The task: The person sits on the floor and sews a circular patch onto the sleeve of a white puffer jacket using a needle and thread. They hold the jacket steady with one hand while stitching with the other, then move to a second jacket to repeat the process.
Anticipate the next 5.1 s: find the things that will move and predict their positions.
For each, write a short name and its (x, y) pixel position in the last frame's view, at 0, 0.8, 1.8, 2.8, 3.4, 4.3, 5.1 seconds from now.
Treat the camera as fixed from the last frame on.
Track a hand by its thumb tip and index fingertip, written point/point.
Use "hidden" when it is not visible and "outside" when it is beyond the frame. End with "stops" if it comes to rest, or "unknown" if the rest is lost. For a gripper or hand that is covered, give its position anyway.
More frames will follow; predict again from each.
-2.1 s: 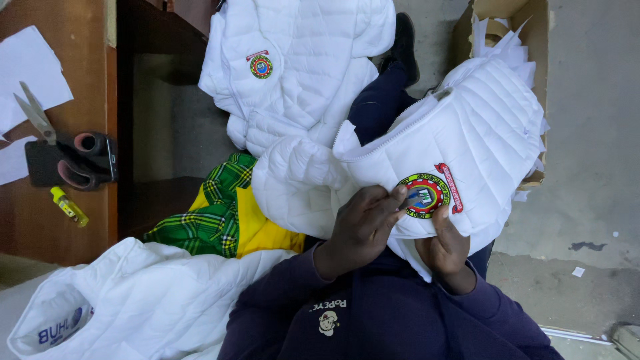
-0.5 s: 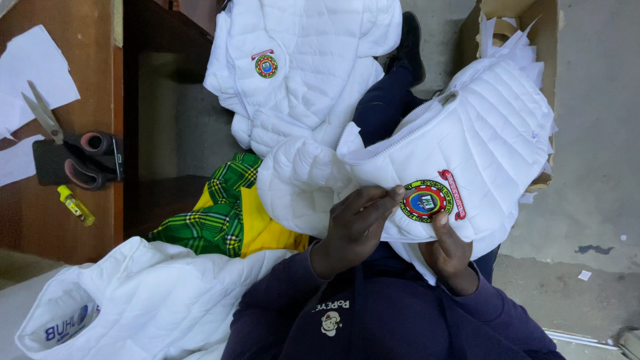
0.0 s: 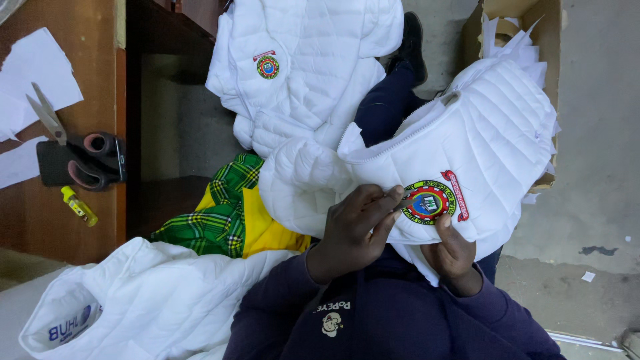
right hand: (447, 220)/(442, 185) (453, 221)/(434, 187) (453, 222)/(434, 188) (454, 220)/(432, 187) (458, 218)/(427, 187) stops

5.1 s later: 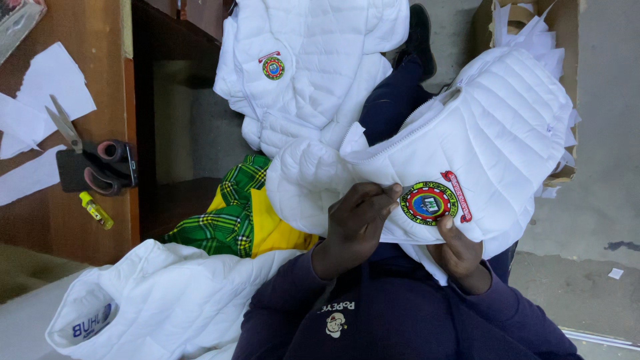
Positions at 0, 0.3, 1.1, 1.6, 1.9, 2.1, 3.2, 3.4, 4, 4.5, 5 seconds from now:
small thread snips: (390, 201) (389, 193) (394, 197) (398, 189) (397, 191) (394, 192) (390, 195) (393, 193) (388, 194) (403, 199) (404, 197)
left hand: (395, 204)/(404, 197) (389, 206)/(394, 190) (407, 214)/(397, 170) (403, 200)/(405, 175) (402, 202)/(405, 178) (394, 200)/(401, 183) (390, 205)/(395, 188) (391, 205)/(397, 191) (386, 203)/(394, 188) (407, 211)/(403, 194) (407, 211)/(403, 190)
right hand: (455, 221)/(431, 187) (458, 220)/(442, 182) (437, 220)/(435, 184) (431, 223)/(433, 179) (430, 225)/(432, 183) (431, 225)/(426, 189) (425, 228)/(415, 203) (420, 227)/(409, 207) (417, 232)/(411, 213) (415, 231)/(408, 213) (412, 230)/(408, 207)

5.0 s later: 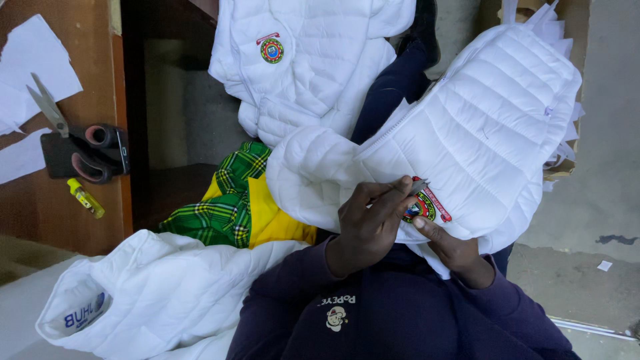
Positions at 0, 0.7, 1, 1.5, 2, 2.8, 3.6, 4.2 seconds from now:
small thread snips: (413, 189) (384, 186) (412, 200) (395, 192) (328, 192) (426, 204) (425, 198) (423, 195)
left hand: (415, 203)/(412, 182) (398, 201)/(392, 174) (418, 215)/(423, 192) (413, 216)/(406, 177) (376, 174)/(366, 144) (425, 220)/(430, 191) (417, 211)/(431, 192) (414, 211)/(425, 193)
right hand: (417, 223)/(414, 199) (463, 213)/(435, 181) (485, 204)/(434, 191) (491, 201)/(440, 190) (478, 193)/(468, 164) (468, 207)/(467, 179) (467, 212)/(458, 187) (465, 211)/(469, 181)

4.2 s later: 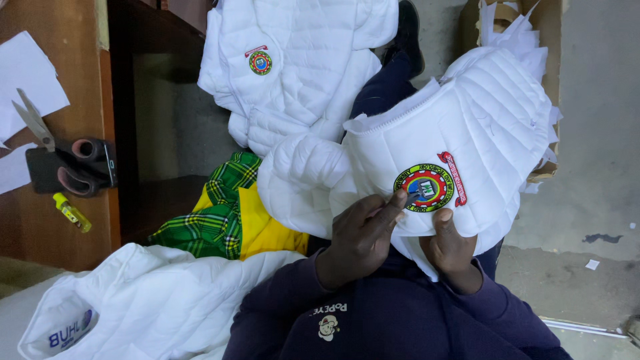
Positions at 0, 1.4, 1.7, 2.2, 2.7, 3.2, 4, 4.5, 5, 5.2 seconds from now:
white puffer jacket with round emblem: (442, 144) (446, 150) (445, 150) (437, 155) (442, 153) (438, 151) (443, 152) (447, 166) (433, 166) (423, 157)
small thread snips: (406, 201) (378, 199) (379, 199) (375, 200) (380, 198) (372, 190) (386, 201) (322, 228) (334, 184) (319, 182)
left hand: (399, 216)/(408, 199) (380, 215)/(394, 201) (379, 214)/(394, 202) (374, 211)/(386, 210) (379, 210)/(393, 205) (375, 204)/(387, 197) (393, 225)/(389, 179) (367, 255)/(369, 203) (354, 171)/(351, 189) (334, 168)/(332, 174)
right hand: (449, 215)/(452, 186) (423, 228)/(424, 192) (426, 229)/(425, 192) (424, 233)/(419, 195) (424, 233)/(423, 197) (409, 240)/(416, 204) (395, 228)/(409, 196) (432, 260)/(421, 234) (434, 222)/(412, 206) (423, 281)/(391, 212)

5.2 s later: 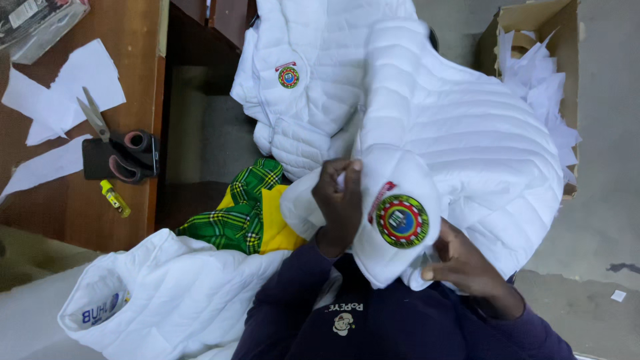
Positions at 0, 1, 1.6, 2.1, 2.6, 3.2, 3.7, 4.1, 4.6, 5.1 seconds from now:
white puffer jacket with round emblem: (440, 160) (449, 167) (457, 175) (452, 168) (445, 168) (445, 168) (446, 166) (446, 167) (447, 166) (451, 170)
small thread snips: (340, 182) (430, 226) (439, 233) (428, 223) (429, 228) (430, 229) (426, 225) (425, 225) (428, 221) (437, 232)
left hand: (356, 169)/(352, 175) (431, 248)/(438, 218) (435, 251)/(448, 227) (431, 242)/(437, 214) (435, 244)/(436, 215) (435, 244)/(435, 217) (433, 236)/(438, 217) (430, 238)/(435, 219) (428, 234)/(433, 216) (435, 251)/(444, 230)
right hand: (438, 275)/(408, 212) (460, 220)/(437, 216) (458, 238)/(448, 209) (459, 241)/(449, 212) (459, 238)/(452, 206) (458, 242)/(453, 209) (458, 238)/(452, 203) stops

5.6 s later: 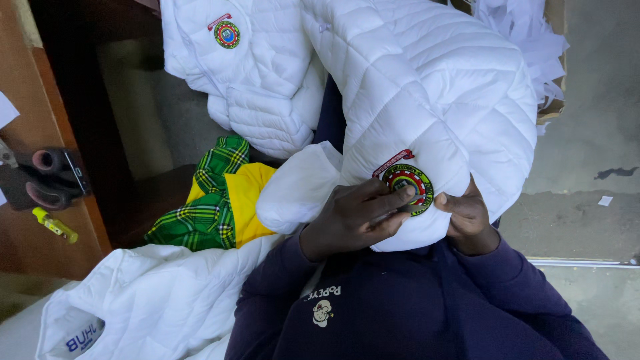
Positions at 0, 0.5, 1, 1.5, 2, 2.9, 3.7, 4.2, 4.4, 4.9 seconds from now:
small thread snips: (406, 200) (403, 199) (404, 198) (396, 195) (389, 191) (393, 184) stops
left hand: (406, 219)/(415, 198) (406, 215)/(416, 197) (406, 210)/(413, 198) (377, 251)/(398, 236) (392, 209)/(400, 176) (386, 198)/(402, 187) (396, 197)/(406, 183) (391, 198)/(404, 185) stops
right hand: (436, 202)/(426, 158) (435, 201)/(423, 161) (436, 197)/(423, 160) (443, 193)/(419, 153) (446, 185)/(429, 148) (451, 193)/(434, 155) (448, 199)/(427, 159) stops

